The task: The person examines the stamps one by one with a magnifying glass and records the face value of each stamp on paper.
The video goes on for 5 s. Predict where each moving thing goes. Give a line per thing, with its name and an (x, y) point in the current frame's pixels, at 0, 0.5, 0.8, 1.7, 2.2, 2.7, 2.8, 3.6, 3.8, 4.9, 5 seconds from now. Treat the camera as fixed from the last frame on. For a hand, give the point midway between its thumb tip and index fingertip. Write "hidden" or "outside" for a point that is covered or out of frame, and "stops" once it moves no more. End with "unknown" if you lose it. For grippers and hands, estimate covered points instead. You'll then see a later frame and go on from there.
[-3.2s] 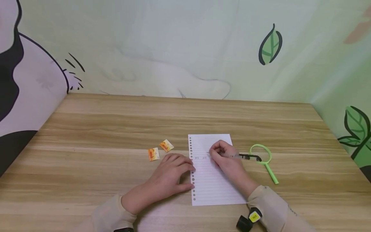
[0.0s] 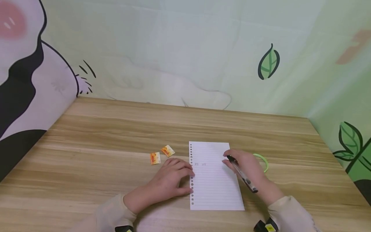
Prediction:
clear pen with black grip: (241, 173) (239, 184) (248, 185) (247, 186) (248, 188) stops
left hand: (190, 178) (190, 178) (190, 178) (191, 177) (190, 177) (191, 178) (191, 178) (190, 177) (190, 178) (180, 166) (178, 166)
right hand: (219, 155) (228, 159) (234, 157) (234, 160) (231, 161) (231, 164) (231, 164) (231, 163) (233, 163) (252, 161) (254, 162)

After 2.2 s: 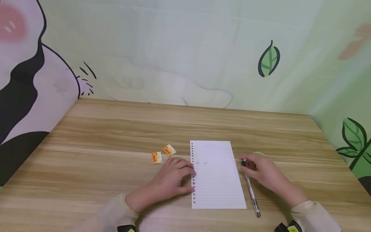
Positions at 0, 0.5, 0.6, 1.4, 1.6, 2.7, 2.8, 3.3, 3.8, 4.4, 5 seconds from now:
green magnifying glass: (260, 154) (260, 154) (260, 154) (260, 154) (260, 154) (260, 154) (260, 154) (274, 179) (271, 178) (267, 175) (267, 173)
left hand: (192, 176) (192, 177) (192, 177) (192, 177) (192, 177) (181, 165) (178, 165) (170, 165) (165, 159) (171, 164) (171, 165)
right hand: (233, 160) (232, 162) (232, 163) (232, 162) (234, 161) (254, 160) (255, 160) (259, 169) (258, 172) stops

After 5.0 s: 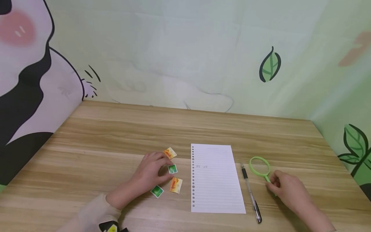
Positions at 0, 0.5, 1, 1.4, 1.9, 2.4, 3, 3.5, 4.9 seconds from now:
green magnifying glass: (265, 175) (266, 175) (266, 172) (263, 170) (251, 166) (218, 162) (195, 164) (186, 170) (181, 177)
right hand: (260, 179) (261, 178) (260, 175) (260, 172) (254, 165) (235, 162) (209, 164) (198, 169) (192, 175)

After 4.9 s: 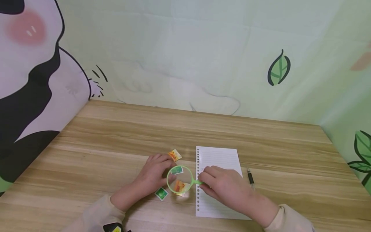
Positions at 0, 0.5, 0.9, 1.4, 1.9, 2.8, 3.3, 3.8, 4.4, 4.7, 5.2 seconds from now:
green magnifying glass: (192, 182) (195, 180) (200, 175) (220, 167) (256, 162) (286, 173) (288, 179) (289, 185) (291, 188) (291, 190) (292, 174)
left hand: (174, 168) (174, 168) (174, 168) (176, 169) (176, 169) (176, 169) (176, 170) (177, 167) (187, 169) (192, 170) (199, 174)
right hand: (198, 178) (199, 176) (203, 172) (215, 165) (235, 162) (265, 173) (269, 181) (271, 185) (271, 186) (270, 186) (265, 177)

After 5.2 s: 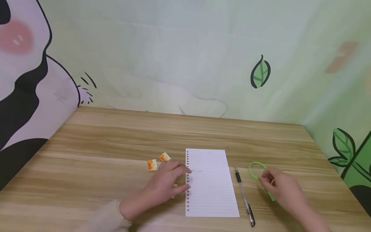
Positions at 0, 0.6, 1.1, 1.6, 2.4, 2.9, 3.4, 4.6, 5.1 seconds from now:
clear pen with black grip: (244, 197) (244, 197) (242, 194) (245, 195) (249, 188) (249, 185) (236, 184) (254, 173) (242, 164)
left hand: (188, 175) (189, 182) stops
right hand: (252, 175) (235, 174) (232, 176) (234, 176) (234, 165) (238, 166) (235, 169) (232, 160) (218, 156)

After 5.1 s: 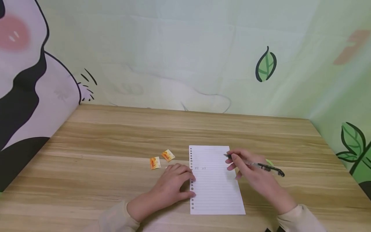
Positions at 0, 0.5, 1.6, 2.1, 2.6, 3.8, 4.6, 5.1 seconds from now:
clear pen with black grip: (254, 165) (240, 170) (236, 167) (236, 166) (236, 165) (236, 164) (239, 163) (236, 173)
right hand: (223, 153) (209, 159) (209, 162) (209, 163) (211, 163) (213, 162) (212, 160) (209, 158)

